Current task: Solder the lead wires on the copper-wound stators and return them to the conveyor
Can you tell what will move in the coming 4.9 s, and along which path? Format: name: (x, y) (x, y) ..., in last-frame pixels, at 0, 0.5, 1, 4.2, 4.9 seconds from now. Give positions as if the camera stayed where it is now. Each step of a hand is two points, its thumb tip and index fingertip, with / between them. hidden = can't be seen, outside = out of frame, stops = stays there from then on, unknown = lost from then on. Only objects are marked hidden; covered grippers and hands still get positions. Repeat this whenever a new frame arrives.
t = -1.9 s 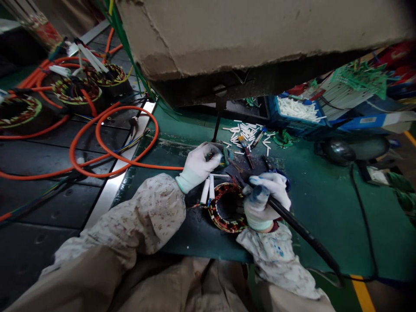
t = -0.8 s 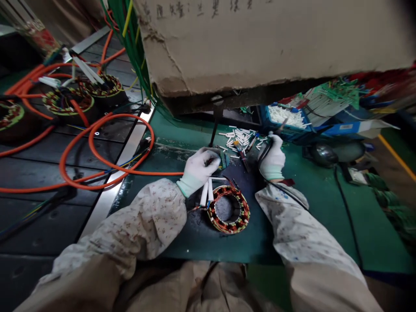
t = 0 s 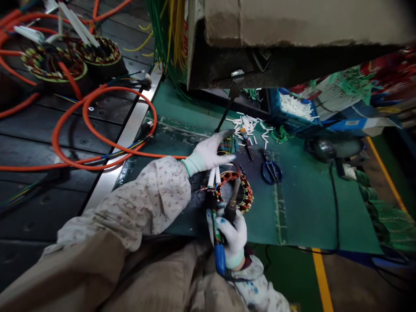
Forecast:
black corded soldering iron: (231, 208) (278, 172) (271, 176) (271, 163) (193, 157)
copper-wound stator with orange cable: hidden hidden hidden (42, 91) (167, 153)
slim blue-handled tool: (220, 247) (266, 152) (263, 136) (256, 134) (256, 134)
left hand: (233, 158)/(233, 133) (229, 158)/(220, 131) (234, 166)/(219, 136) unknown
right hand: (211, 223)/(211, 218) (268, 170)/(274, 160) (258, 181)/(267, 164) (263, 161)/(261, 155) (189, 161)/(182, 158)

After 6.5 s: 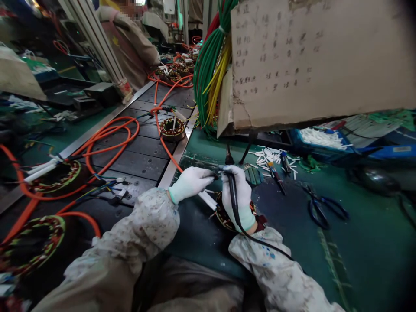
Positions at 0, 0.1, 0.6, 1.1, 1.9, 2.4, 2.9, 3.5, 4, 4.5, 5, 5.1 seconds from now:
black corded soldering iron: (231, 182) (230, 182) (233, 181) (228, 181) (220, 182) (224, 184) (257, 224) (304, 198) (328, 184) (331, 185) (269, 176) (268, 178)
copper-wound stator with orange cable: (233, 211) (233, 212) (233, 212) (233, 212) (233, 212) (233, 212) (241, 213) (264, 226) stops
left hand: (212, 179)/(215, 183) (212, 179)/(215, 183) (212, 179)/(213, 185) (211, 184)/(213, 181) (202, 181)/(202, 183) (202, 183)/(201, 185) (210, 177)/(208, 174) (247, 174)/(242, 174) (256, 178)/(251, 176) (255, 178)/(249, 176) (252, 175)/(248, 172) (253, 175)/(250, 172)

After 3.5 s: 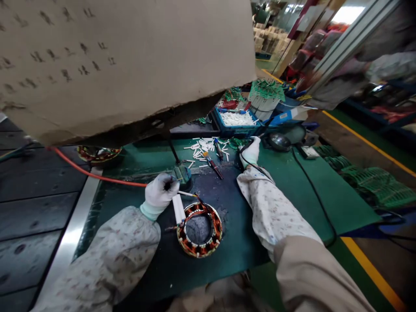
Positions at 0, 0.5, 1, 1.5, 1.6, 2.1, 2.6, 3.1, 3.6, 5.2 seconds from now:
black corded soldering iron: (233, 182) (251, 161) (252, 161) (190, 178) (189, 180) (228, 183) (231, 182) (231, 221) (227, 218) hidden
left hand: (175, 181)/(172, 182) (181, 183)/(178, 182) (181, 183)/(179, 181) (178, 181)/(175, 178) (179, 180)/(177, 177) (181, 181)/(179, 181) (181, 183)/(180, 183) (182, 185)/(181, 185) (183, 185)/(182, 184) (184, 183)/(184, 182)

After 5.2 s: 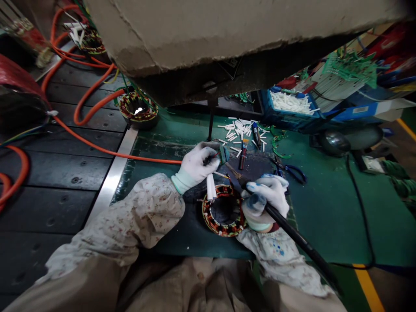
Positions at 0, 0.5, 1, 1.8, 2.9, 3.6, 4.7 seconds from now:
black corded soldering iron: hidden (236, 176) (272, 206) (251, 186) (267, 204) (231, 169) (267, 200)

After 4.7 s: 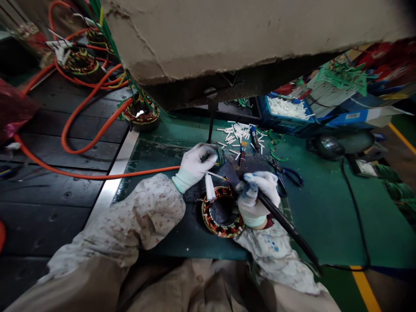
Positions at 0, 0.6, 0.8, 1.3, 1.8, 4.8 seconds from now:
black corded soldering iron: (265, 201) (259, 170) (256, 169) (279, 194) (225, 221) (249, 166)
slim blue-handled tool: (254, 138) (252, 151) (250, 157) (286, 183) (201, 274) hidden
left hand: (214, 156)/(215, 158) (215, 156)/(215, 158) (220, 161)/(219, 146) (222, 173)/(224, 146) (220, 163)/(212, 143) unknown
right hand: (251, 182)/(244, 175) (260, 165)/(263, 155) (260, 166)/(259, 158) (263, 192)/(280, 180) (205, 231)/(207, 227) (256, 162)/(252, 157)

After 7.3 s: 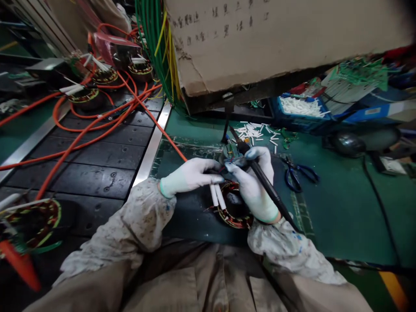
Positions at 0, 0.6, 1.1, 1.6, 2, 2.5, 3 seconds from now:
black corded soldering iron: (257, 169) (262, 159) (256, 161) (247, 171) (240, 171) (236, 174) (254, 203)
left hand: (228, 180)/(225, 173) (222, 167)/(222, 168) (222, 169)/(224, 169) (225, 174)/(217, 177) (222, 171)/(222, 174) (220, 171)/(220, 176) (217, 167)/(216, 167)
right hand: (228, 165)/(247, 159) (242, 152)/(255, 145) (233, 156)/(247, 149) (225, 168)/(236, 158) (218, 179)/(233, 157) (230, 169)/(224, 163) (246, 204)/(245, 200)

